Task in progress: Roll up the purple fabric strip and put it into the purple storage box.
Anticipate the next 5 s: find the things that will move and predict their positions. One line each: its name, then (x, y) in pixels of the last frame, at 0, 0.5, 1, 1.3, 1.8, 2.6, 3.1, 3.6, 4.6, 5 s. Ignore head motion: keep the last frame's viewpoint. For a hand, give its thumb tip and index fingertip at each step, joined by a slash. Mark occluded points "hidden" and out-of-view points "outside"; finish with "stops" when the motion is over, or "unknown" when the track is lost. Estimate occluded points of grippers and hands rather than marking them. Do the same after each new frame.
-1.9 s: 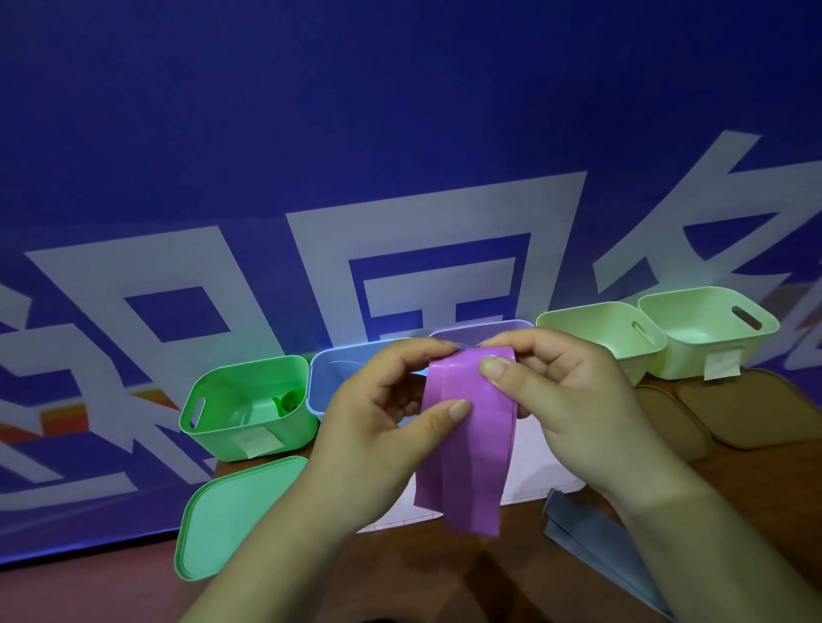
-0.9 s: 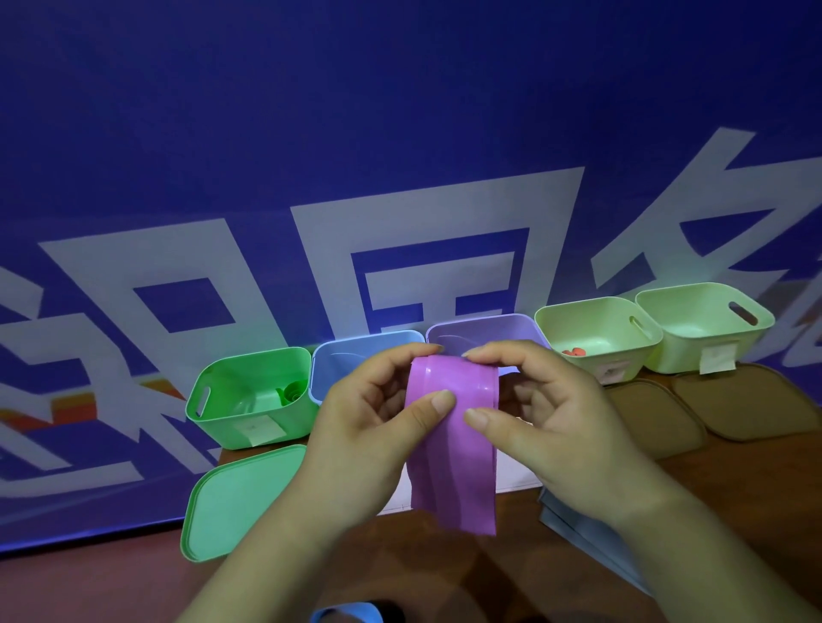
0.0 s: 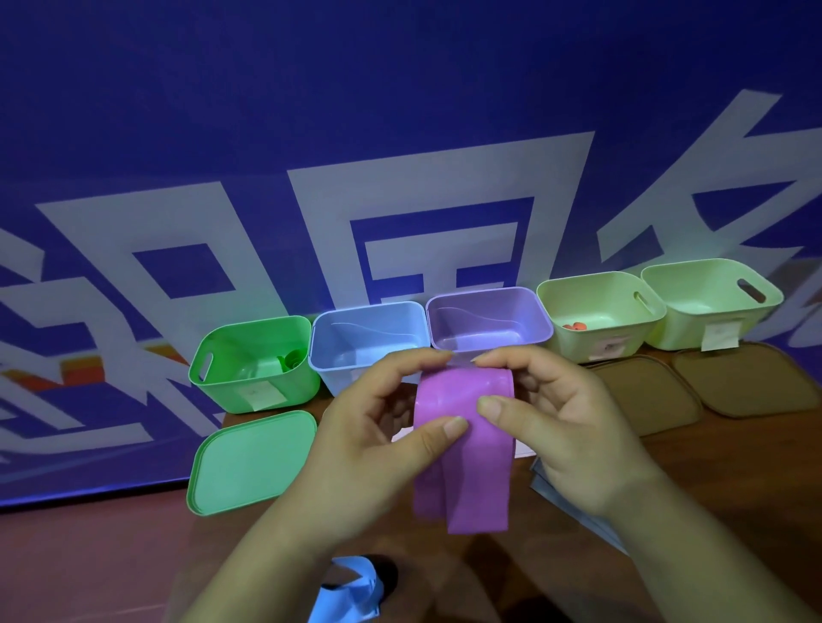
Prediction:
purple fabric strip: (467, 446) (451, 436) (432, 405) (427, 390) (449, 393) (438, 384) (444, 385) (446, 371) (442, 364) (454, 366)
left hand: (461, 423)/(448, 359) (441, 418)/(437, 369) (422, 367)/(421, 331) (415, 342)/(424, 316) (444, 371)/(429, 302) (440, 365)/(426, 311) (443, 360)/(431, 299) (447, 381)/(440, 326) (423, 341)/(431, 303) (457, 387)/(456, 330)
right hand: (478, 412)/(473, 368) (471, 383)/(454, 365) (448, 381)/(448, 331) (444, 364)/(442, 321) (465, 353)/(462, 329) (457, 368)/(458, 315) (464, 370)/(461, 322) (470, 344)/(462, 316) (458, 362)/(457, 324) (474, 346)/(474, 319)

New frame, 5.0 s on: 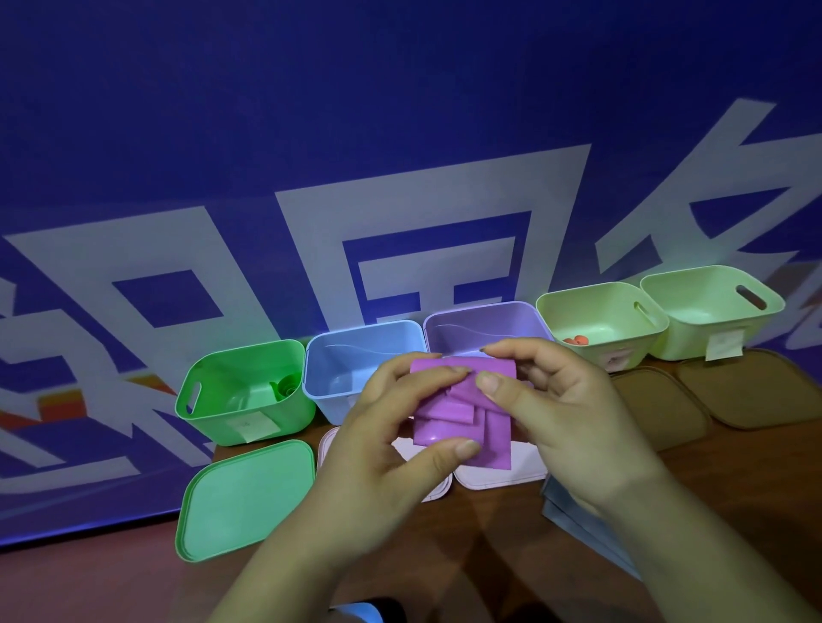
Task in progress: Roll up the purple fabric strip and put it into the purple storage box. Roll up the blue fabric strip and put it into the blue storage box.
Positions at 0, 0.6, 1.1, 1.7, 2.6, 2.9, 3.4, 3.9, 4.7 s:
purple fabric strip: (465, 411) (484, 369) (491, 336) (525, 359) (511, 352) stops
blue fabric strip: (358, 611) (358, 611) (358, 611) (358, 611) (358, 611) (358, 611) (358, 611) outside (268, 611)
left hand: (471, 437)/(466, 371) (488, 376)/(482, 345) (490, 336)/(496, 325) (520, 368)/(532, 348) (476, 375)/(469, 352) (402, 498)/(388, 463) outside outside (235, 592)/(241, 581)
right hand: (486, 388)/(484, 356) (505, 361)/(507, 338) (525, 356)/(531, 343) (531, 351)/(550, 329) (537, 394)/(548, 359) (473, 499)/(474, 453) outside/(356, 616) outside (377, 573)/(371, 574)

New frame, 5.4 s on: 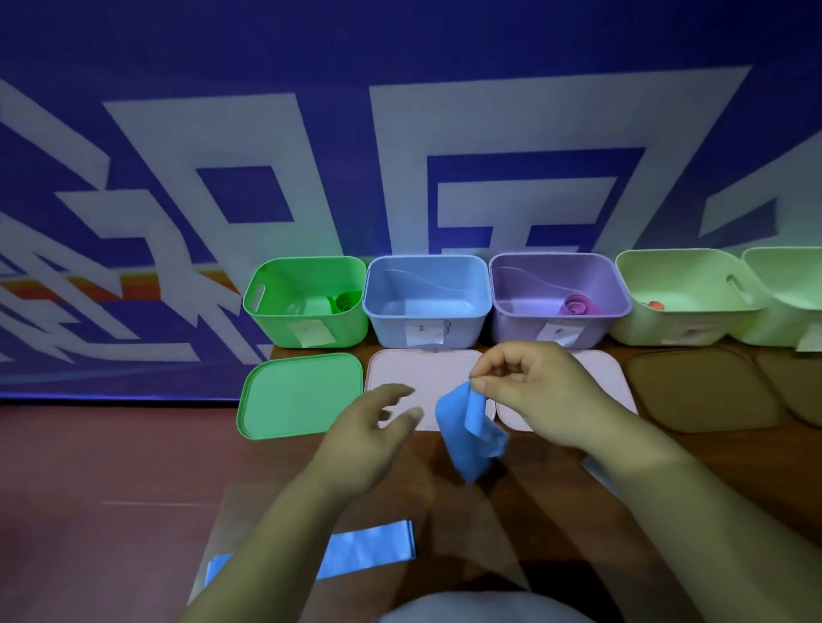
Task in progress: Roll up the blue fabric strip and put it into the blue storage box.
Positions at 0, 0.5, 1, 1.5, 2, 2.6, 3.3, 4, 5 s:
blue fabric strip: (467, 430) (474, 399) (480, 384) (471, 389) (477, 354) (388, 433) (328, 505) (319, 504) (366, 403)
blue fabric strip: (357, 550) (357, 550) (357, 550) (357, 550) (357, 550) (357, 550) (365, 554) (356, 553) (405, 440)
left hand: (422, 409)/(416, 391) (473, 364)/(471, 361) (467, 357)/(462, 324) (469, 317)/(475, 319) (461, 316)/(460, 303) (366, 392)/(364, 386) (275, 522)/(269, 524) (250, 520)/(245, 522) (328, 373)/(330, 365)
right hand: (474, 383)/(473, 381) (522, 360)/(521, 345) (514, 346)/(522, 324) (516, 338)/(519, 309) (498, 311)/(498, 295) (447, 384)/(449, 375) (396, 560)/(398, 545) (397, 545)/(392, 529) (375, 417)/(363, 409)

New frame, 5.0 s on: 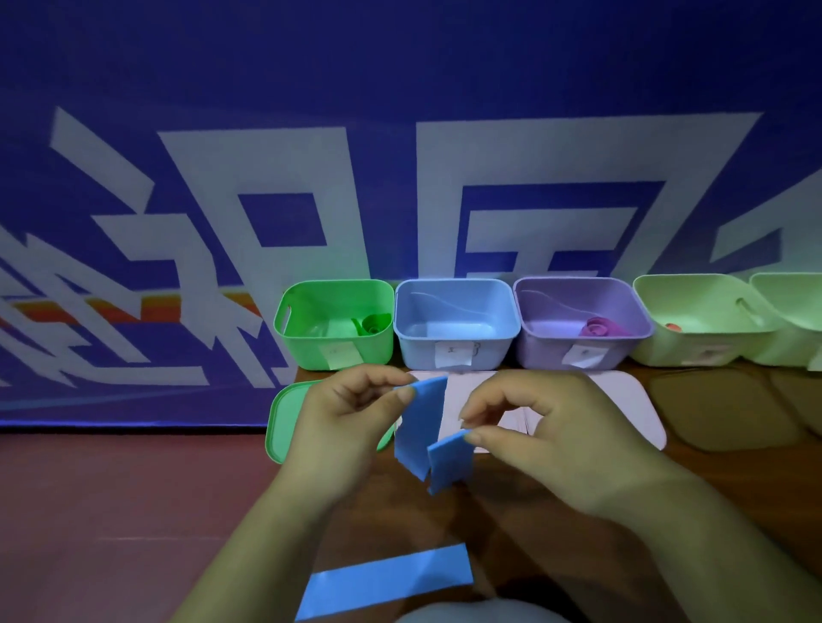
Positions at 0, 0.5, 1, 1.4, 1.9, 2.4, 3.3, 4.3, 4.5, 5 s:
blue fabric strip: (419, 424) (487, 434) (468, 440) (442, 470) (372, 508) (350, 552) (508, 552) (554, 476) (544, 461) (549, 392)
blue fabric strip: (450, 461) (492, 436) (472, 443) (441, 476) hidden hidden hidden hidden hidden hidden
blue fabric strip: (385, 581) (385, 581) (385, 581) (385, 581) (385, 581) (389, 579) (568, 494) (590, 480) (573, 463) hidden
left hand: (406, 392)/(410, 384) (457, 381)/(467, 375) (453, 419)/(466, 399) (423, 422)/(434, 410) (358, 487)/(364, 485) (328, 545)/(331, 532) (497, 494)/(500, 472) (539, 430)/(526, 385) (520, 417)/(514, 384) (529, 325)/(523, 304)
right hand: (470, 433)/(466, 425) (495, 385)/(503, 375) (483, 400)/(491, 398) (457, 414)/(459, 395) (459, 541)/(467, 519) (462, 577)/(462, 556) (548, 448)/(550, 427) (570, 431)/(572, 405) (567, 422)/(564, 390) (561, 320)/(568, 303)

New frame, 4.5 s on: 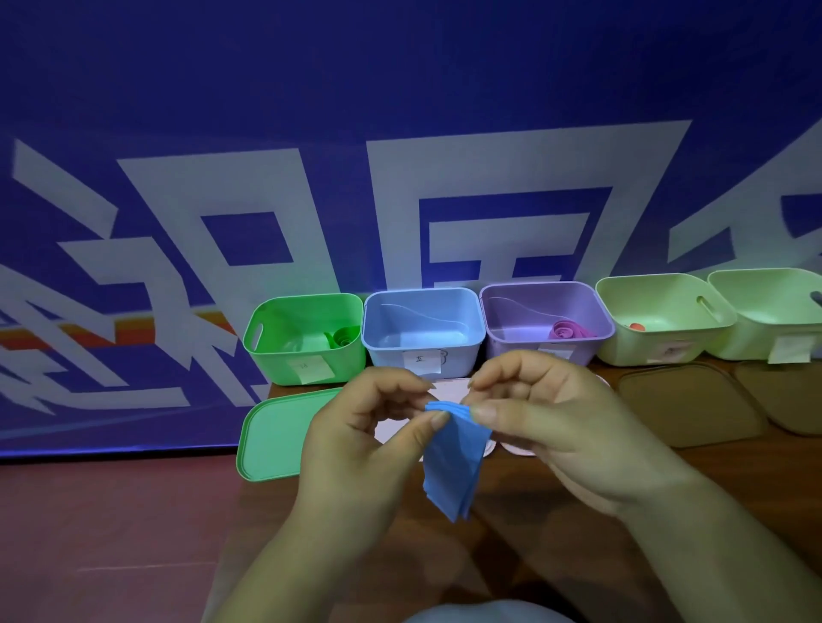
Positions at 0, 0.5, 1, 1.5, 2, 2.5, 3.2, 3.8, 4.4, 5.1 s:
blue fabric strip: (455, 459) (455, 391) (481, 409) (500, 420) (488, 431) (471, 413) (481, 425) (507, 422) (650, 428) (769, 419)
left hand: (440, 418)/(429, 386) (438, 329)/(430, 309) (453, 339)/(468, 315) (475, 373)/(487, 346) (468, 382)/(478, 362) (469, 374)/(465, 352) (472, 368)/(483, 350) (488, 390)/(499, 353) (627, 393)/(630, 362) (756, 392)/(753, 359)
right hand: (474, 420)/(470, 389) (468, 323)/(468, 307) (486, 329)/(488, 305) (509, 356)/(514, 342) (507, 383)/(506, 355) (491, 361)/(488, 346) (491, 361)/(492, 353) (521, 400)/(516, 358) (659, 399)/(671, 365) (760, 363)/(777, 365)

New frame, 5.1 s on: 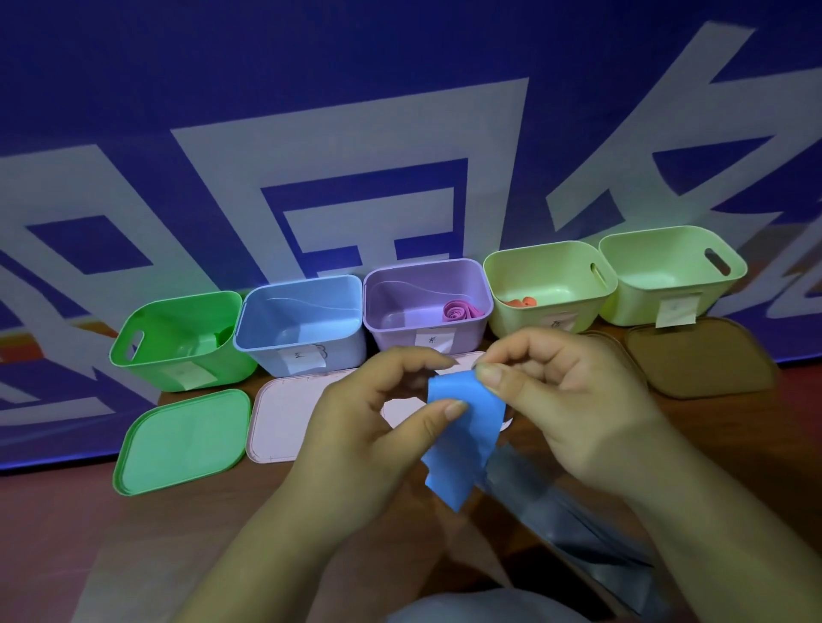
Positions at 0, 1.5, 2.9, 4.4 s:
blue fabric strip: (462, 434) (489, 380) (507, 398) (344, 429)
left hand: (456, 405)/(455, 369) (476, 354)/(472, 334) (488, 367)/(488, 336) (332, 393)/(334, 366)
right hand: (477, 369)/(476, 374) (495, 369)/(490, 329) (511, 349)/(501, 321) (360, 398)/(356, 360)

